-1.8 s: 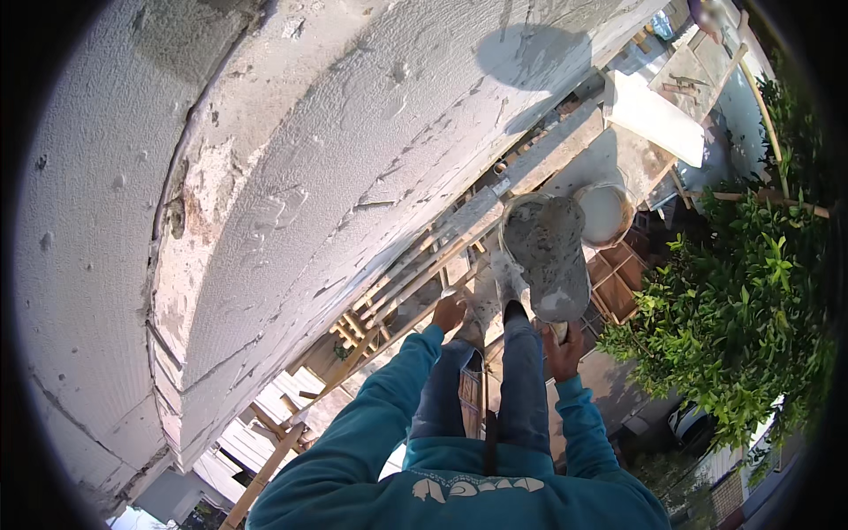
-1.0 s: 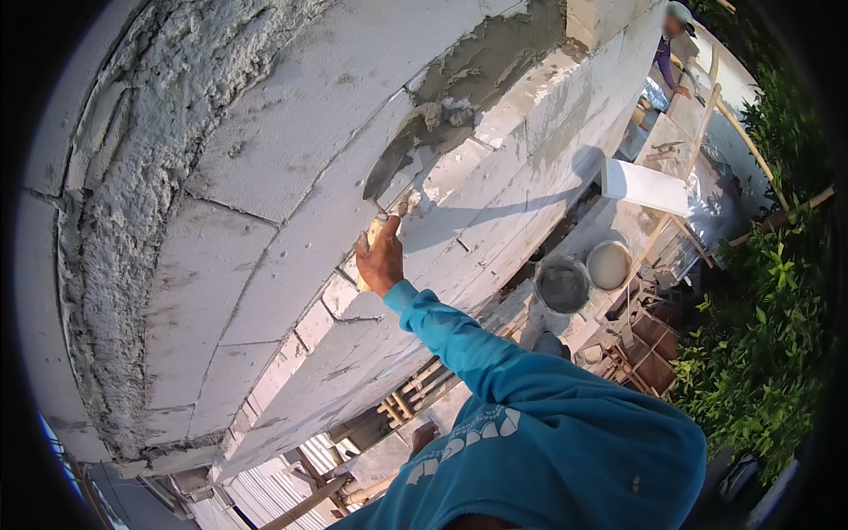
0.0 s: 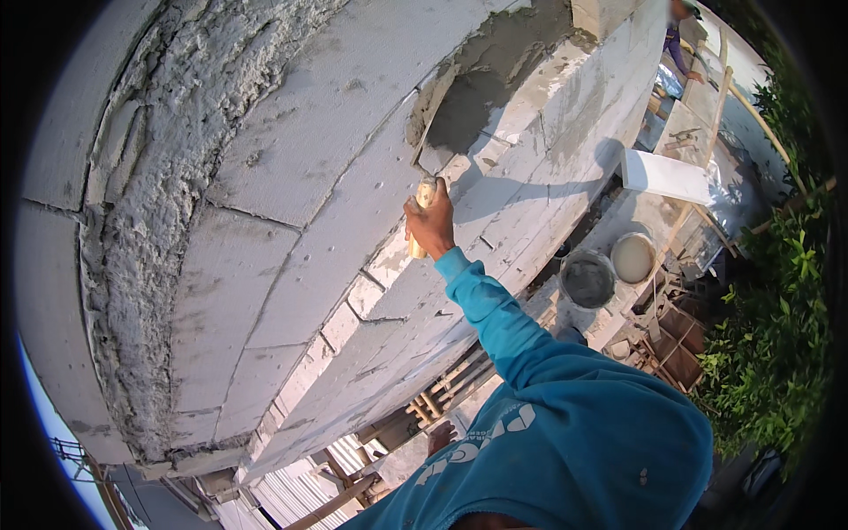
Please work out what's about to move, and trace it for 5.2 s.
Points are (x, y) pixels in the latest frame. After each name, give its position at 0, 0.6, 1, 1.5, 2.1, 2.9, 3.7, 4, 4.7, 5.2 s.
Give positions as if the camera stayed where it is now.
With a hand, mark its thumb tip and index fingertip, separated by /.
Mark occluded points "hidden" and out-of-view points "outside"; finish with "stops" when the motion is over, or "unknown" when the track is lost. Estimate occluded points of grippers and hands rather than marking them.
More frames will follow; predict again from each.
wooden-handled masonry trowel: (421, 146) (423, 179) (396, 194) (425, 177) (373, 212) (415, 164) (397, 173) (458, 137) (460, 101) (556, 59)
left hand: (449, 420)/(449, 417) (448, 441)/(448, 437) (430, 423)/(430, 418) (444, 440)/(445, 435) (438, 418)/(440, 414) (427, 407)/(430, 403) (434, 409)/(434, 406) (423, 408)/(425, 404) stops
right hand: (405, 208)/(424, 187) (390, 231)/(414, 217) (380, 257)/(400, 242) (405, 236)/(420, 214) (373, 263)/(390, 250) (383, 222)/(409, 198) (401, 234)/(418, 209) (436, 182)/(449, 171) (445, 152)/(456, 146) (535, 74)/(536, 77)

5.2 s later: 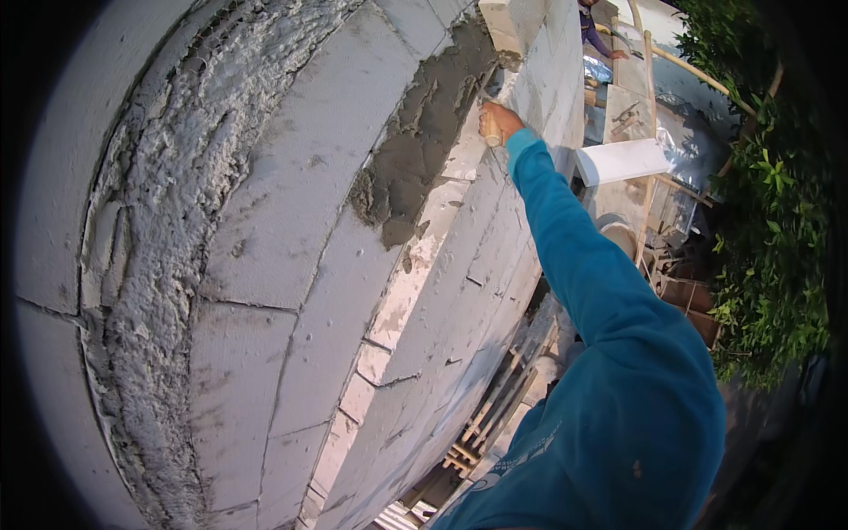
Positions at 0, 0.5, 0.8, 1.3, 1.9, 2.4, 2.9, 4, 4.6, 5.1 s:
wooden-handled masonry trowel: (489, 87) (439, 146) (471, 200) (577, 301) (586, 302) stops
rectangular notched trowel: (628, 110) (628, 110) (628, 110) (628, 110) (628, 110) (628, 110) (628, 110) (628, 110) (624, 111) (605, 108)
left hand: (456, 450)/(458, 447) (445, 409)/(444, 404) (451, 361)/(446, 352) (436, 336)/(427, 325) (428, 317)/(412, 300) (425, 316)/(409, 302) (422, 309)/(410, 302) (508, 211)/(492, 213) (510, 205)/(496, 203) (448, 261)/(431, 256)
right hand: (473, 108)/(476, 110) (436, 176)/(445, 176) (487, 253)/(491, 249) (572, 322)/(573, 309) (605, 303)/(609, 300) (670, 304)/(672, 299) (696, 275)/(701, 269) (623, 132)/(624, 136) (630, 130)/(630, 131) (624, 146)/(622, 148)

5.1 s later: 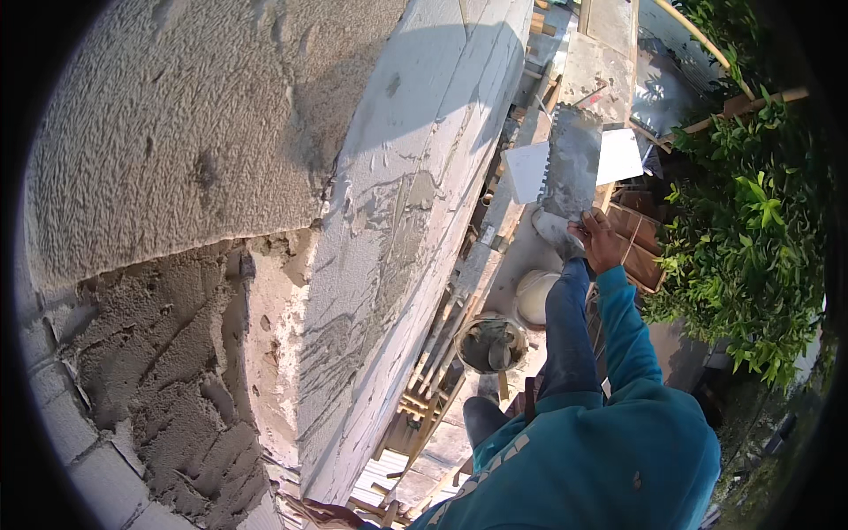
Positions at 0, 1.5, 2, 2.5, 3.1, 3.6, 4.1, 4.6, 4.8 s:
rectangular notched trowel: (572, 162) (528, 322) (526, 322) (563, 319) (566, 308) (542, 326) (516, 391) (195, 151) (201, 130)
left hand: (313, 482)/(297, 477) (277, 496)/(263, 497) (284, 486)/(263, 490) (286, 487)/(266, 492) (285, 493)/(265, 499) (289, 503)/(271, 506) (307, 484)/(294, 481) (287, 509)/(299, 511) (287, 507)/(302, 512)
right hand: (588, 212)/(583, 210) (536, 318)/(540, 313) (537, 308)/(548, 308) (565, 324)/(570, 323) (567, 321)/(582, 313) (554, 317)/(567, 314) (506, 346)/(534, 330) (240, 148)/(263, 126) (237, 121)/(256, 95)

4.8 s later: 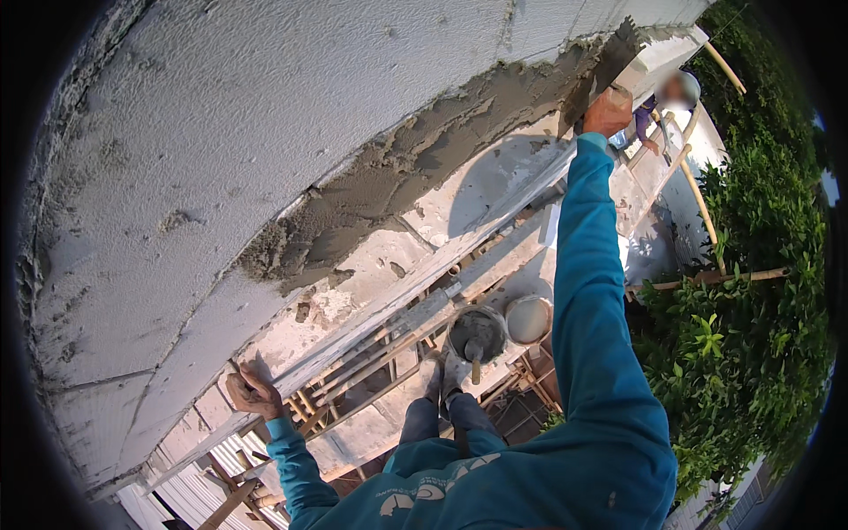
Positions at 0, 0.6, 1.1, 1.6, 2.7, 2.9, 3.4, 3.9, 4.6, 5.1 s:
rectangular notched trowel: (599, 73) (566, 103) (473, 145) (354, 217) (562, 167) (503, 96) (538, 130) (555, 104) (424, 170) (342, 213)
left hand: (239, 365)/(250, 386) (245, 361)/(253, 373) (249, 357)/(257, 374) (254, 354)/(259, 374) (245, 354)/(251, 368) (246, 353)/(249, 362) (242, 357)/(245, 367) (246, 360)/(247, 367) (252, 354)/(258, 365) (253, 351)/(260, 363)
right hand: (606, 84)/(611, 86) (576, 113)/(572, 108) (472, 165)/(484, 156) (378, 228)/(385, 227) (565, 174)/(561, 173) (534, 106)/(554, 112) (560, 142)/(563, 141) (573, 101)/(578, 102) (454, 179)/(455, 178) (373, 226)/(381, 234)

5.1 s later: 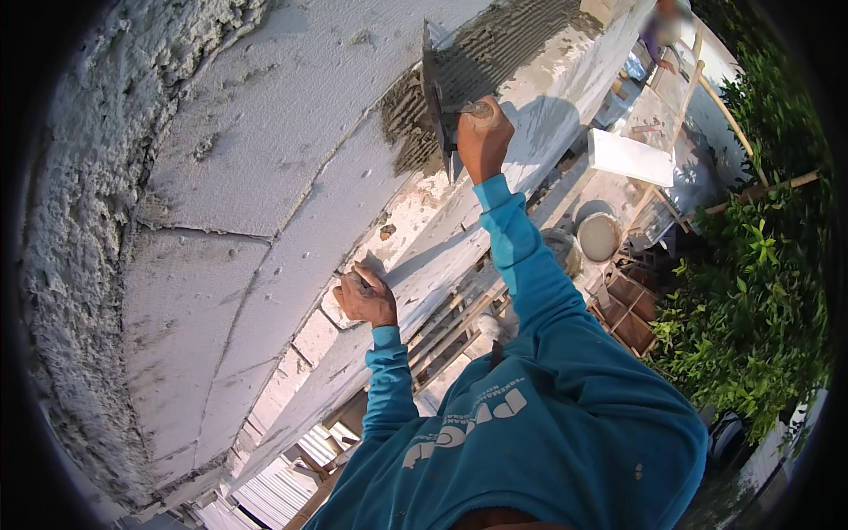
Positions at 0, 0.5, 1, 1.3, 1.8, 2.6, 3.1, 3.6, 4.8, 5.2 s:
rectangular notched trowel: (436, 103) (386, 123) (473, 108) (595, 37) (582, 7) (513, 57) (443, 100) (401, 140) (588, 4) (599, 16)
left hand: (357, 264)/(364, 279) (358, 264)/(362, 279) (355, 266)/(361, 281) (350, 270)/(354, 281) (349, 279)/(352, 290) (353, 270)/(361, 286) (357, 265)/(362, 278) (358, 263)/(363, 278) (344, 278)/(347, 287) (342, 280)/(343, 289)
right hand: (463, 108)/(470, 114) (417, 141)/(428, 151) (493, 114)/(501, 128) (607, 44)/(604, 46) outside/(598, 1) (531, 45)/(533, 46) (471, 96)/(473, 98) (427, 143)/(428, 138) (595, 10)/(597, 11) (606, 26)/(606, 28)

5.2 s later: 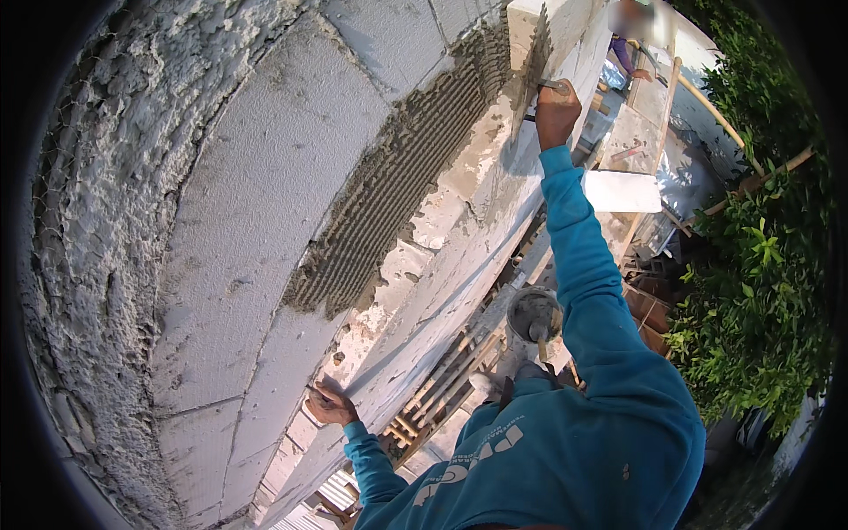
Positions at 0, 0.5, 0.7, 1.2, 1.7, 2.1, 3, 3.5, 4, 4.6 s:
rectangular notched trowel: (531, 73) (512, 52) (516, 53) (491, 72) (447, 113) (402, 159) (305, 275) (276, 333) (362, 316) (537, 299)
right hand: (540, 85)/(542, 87) (524, 44)/(529, 45) (524, 49)/(527, 48) (492, 77)/(501, 75) (462, 112)/(469, 111) (422, 163)/(432, 166) (335, 282)/(352, 283) (306, 336)/(319, 334) (388, 315)/(396, 315) (537, 303)/(522, 286)

